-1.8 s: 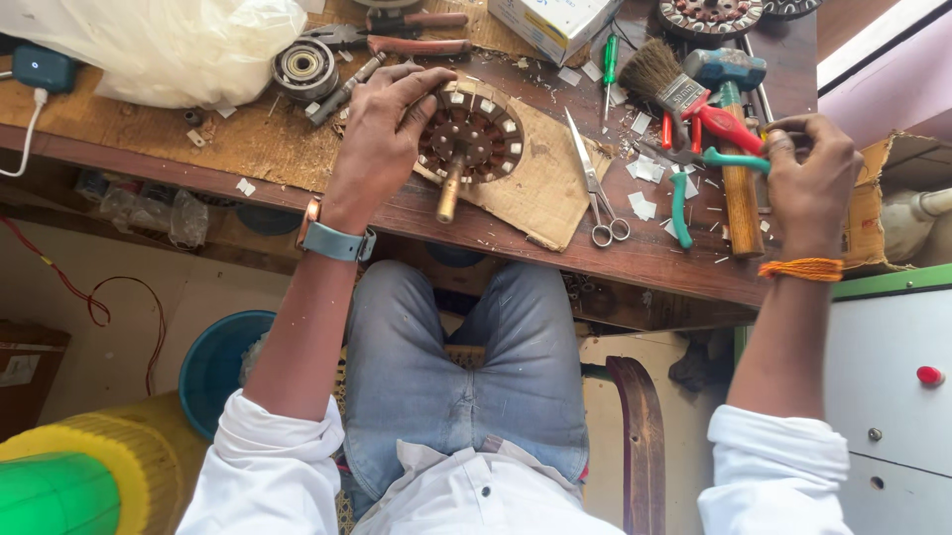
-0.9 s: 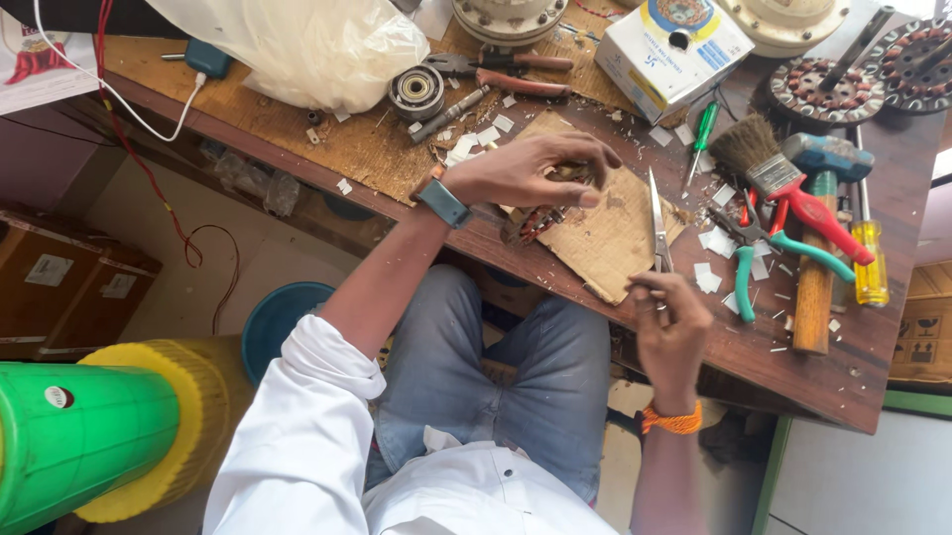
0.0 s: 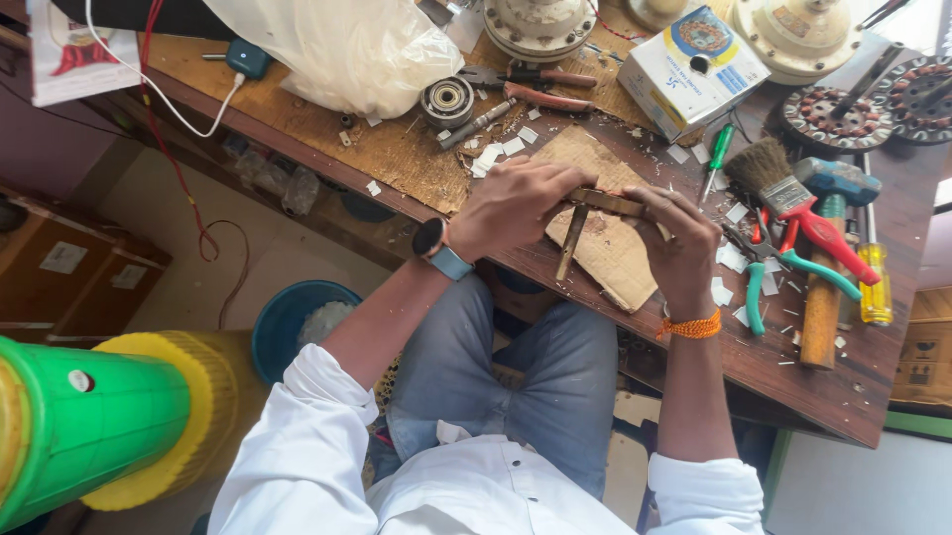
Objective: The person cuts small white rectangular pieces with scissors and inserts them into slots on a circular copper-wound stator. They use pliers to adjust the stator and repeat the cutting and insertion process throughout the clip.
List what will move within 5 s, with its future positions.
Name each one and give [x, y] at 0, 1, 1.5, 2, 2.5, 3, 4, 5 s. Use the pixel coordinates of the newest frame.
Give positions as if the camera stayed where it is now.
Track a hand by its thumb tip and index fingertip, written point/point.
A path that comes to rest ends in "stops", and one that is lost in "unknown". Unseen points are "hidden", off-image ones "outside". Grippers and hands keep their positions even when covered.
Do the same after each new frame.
copper-wound stator with shaft: [598, 201] [603, 218] [594, 215] [603, 220] [599, 208] [605, 209] [605, 205] [588, 201]
small stained cardboard sheet: [604, 230] [612, 229] [584, 242] stops
left hand: [560, 200]/[589, 177] [564, 221]/[588, 197] [557, 220]/[580, 195] [586, 230]/[615, 193] [587, 224]/[615, 185] [586, 226]/[621, 193] [587, 228]/[599, 197] [436, 182]/[431, 178]
right hand: [629, 216]/[632, 188] [619, 255]/[645, 225] [611, 272]/[607, 259] [612, 271]/[624, 241] [618, 246]/[613, 218] [632, 248]/[618, 225] [619, 247]/[611, 232] [758, 357]/[745, 339]

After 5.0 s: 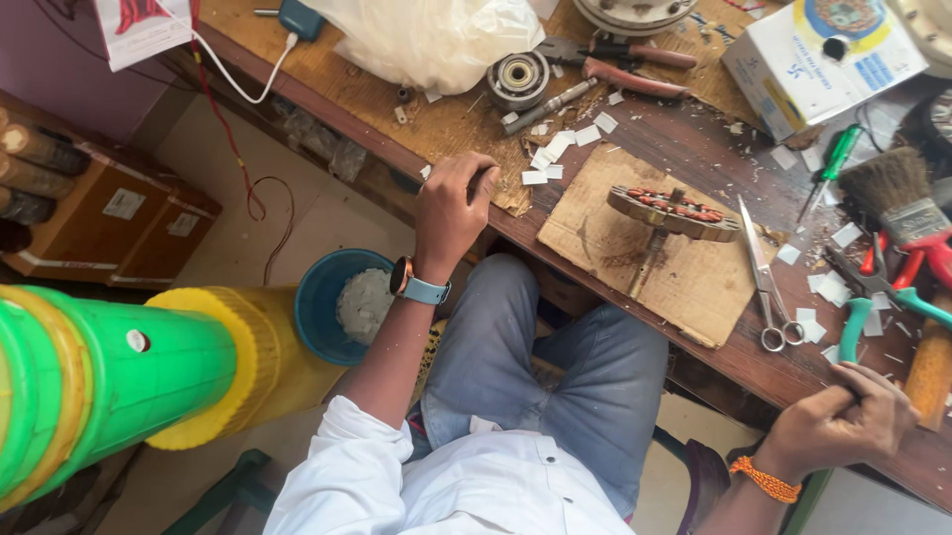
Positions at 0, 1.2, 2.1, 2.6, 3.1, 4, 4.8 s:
left hand: [495, 171]/[489, 165] [431, 102]/[425, 101] [438, 105]/[441, 70] [457, 31]/[450, 8] [438, 87]/[424, 75] [527, 139]/[531, 122] [570, 402]/[580, 398]
right hand: [840, 401]/[828, 379] [829, 391]/[816, 372] [830, 386]/[820, 373] [848, 398]/[837, 372] [839, 389]/[826, 379] [830, 394]/[819, 374] [814, 439]/[811, 431]

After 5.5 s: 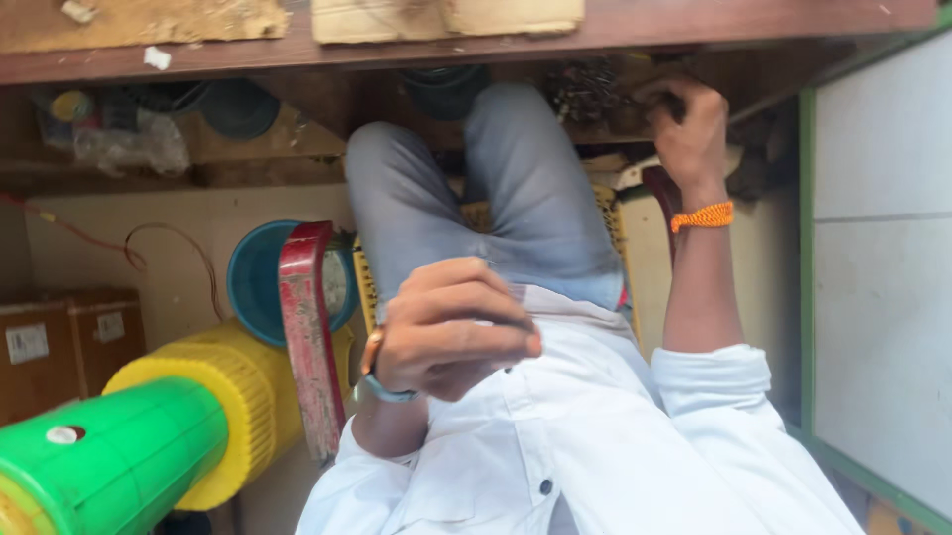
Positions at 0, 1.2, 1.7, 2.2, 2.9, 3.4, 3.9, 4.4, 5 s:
crumpled beige plastic bag: hidden hidden hidden hidden hidden [635, 101] [621, 134] [641, 149] [650, 157]
left hand: [523, 360]/[528, 342] [426, 187]/[430, 183] unknown

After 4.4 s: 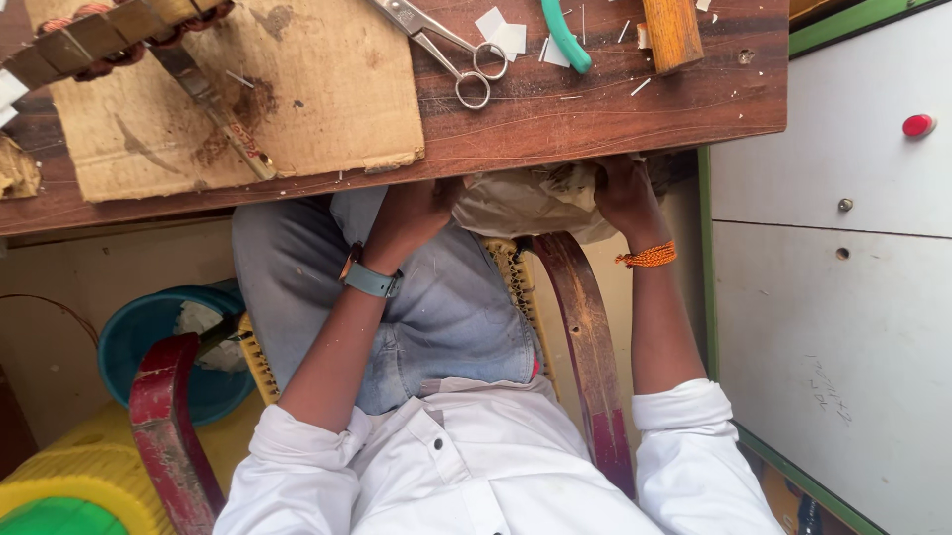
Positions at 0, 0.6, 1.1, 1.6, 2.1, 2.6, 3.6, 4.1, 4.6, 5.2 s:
crumpled beige plastic bag: [533, 202] [543, 207] [549, 203] [546, 211] [558, 202] [547, 197] [575, 152] [546, 159] stops
left hand: [468, 177]/[463, 166] [483, 192]/[486, 179] [492, 202]/[498, 192] [463, 184]/[461, 177] [508, 199]/[522, 189] [501, 181]/[504, 163] [537, 177]/[538, 125] [202, 170]/[193, 162] outside outside
right hand: [583, 161]/[579, 138] [562, 129]/[563, 110] [555, 156]/[552, 132] [562, 177]/[564, 159] [523, 189]/[544, 162] [570, 81]/[585, 78] [612, 191]/[621, 164] [753, 149]/[755, 134] [767, 126]/[767, 112] [320, 167]/[318, 131]

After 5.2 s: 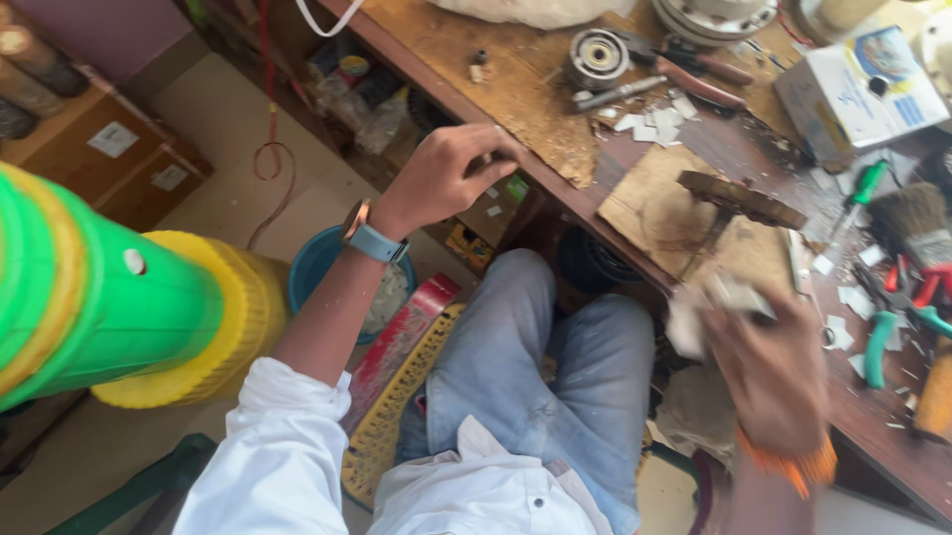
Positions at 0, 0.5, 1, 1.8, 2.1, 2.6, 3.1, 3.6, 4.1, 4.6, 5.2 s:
steel scissors: [799, 275] [799, 275] [799, 275] [799, 275] [799, 275] [799, 275] [798, 369] [680, 395] [663, 409] stops
bunch of white paper strips: [707, 309] [579, 112] [560, 123] stops
small white paper rectangle: hidden hidden hidden hidden [509, 241] [513, 315] [575, 328] [676, 329] [666, 363] [668, 361] [664, 354]
left hand: [513, 169]/[514, 156] [428, 238]/[427, 229] [502, 194]/[502, 187] [527, 110]/[532, 100] [519, 253]/[519, 221] [514, 314]/[516, 308] [574, 324]/[594, 318] [671, 323]/[678, 314] [668, 352]/[665, 351] [670, 349]/[669, 348] [668, 342]/[667, 343]
right hand: [716, 312]/[711, 294] [595, 115]/[596, 76] [607, 126]/[606, 113] [771, 271]/[755, 271] [784, 412]/[768, 409] [828, 366]/[831, 361] [768, 422]/[821, 389] [632, 461]/[621, 411] [624, 485]/[604, 440] [623, 481]/[607, 442] [622, 477]/[605, 441]

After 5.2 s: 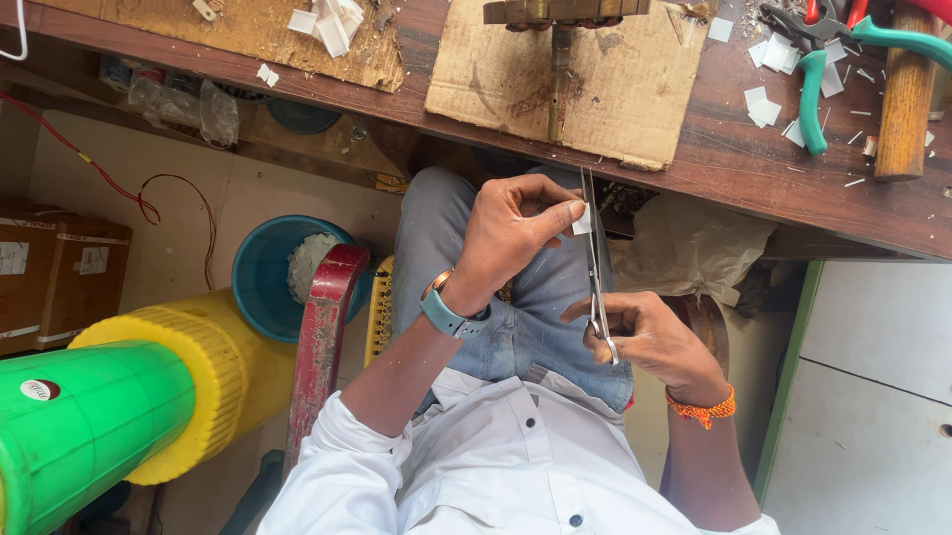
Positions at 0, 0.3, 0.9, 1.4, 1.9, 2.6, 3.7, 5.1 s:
steel scissors: [593, 272] [594, 277] [668, 230] [654, 241] [640, 196] [553, 263] [674, 214] [569, 281]
small white paper rectangle: [580, 218] [571, 215] [574, 272] [585, 272] [561, 228] [542, 216] [559, 241] [548, 209]
left hand: [577, 205]/[581, 204] [568, 199]/[570, 202] [571, 279]/[575, 213] [583, 273]/[579, 267] [553, 222]/[554, 207] [535, 205]/[537, 197] [554, 247]/[556, 191] [544, 198]/[547, 203]
right hand: [585, 360]/[568, 326] [590, 357]/[580, 343] [586, 276]/[592, 246] [575, 276]/[589, 260] [573, 255]/[579, 228] [557, 357]/[536, 319] [579, 262]/[591, 227] [570, 362]/[565, 342]

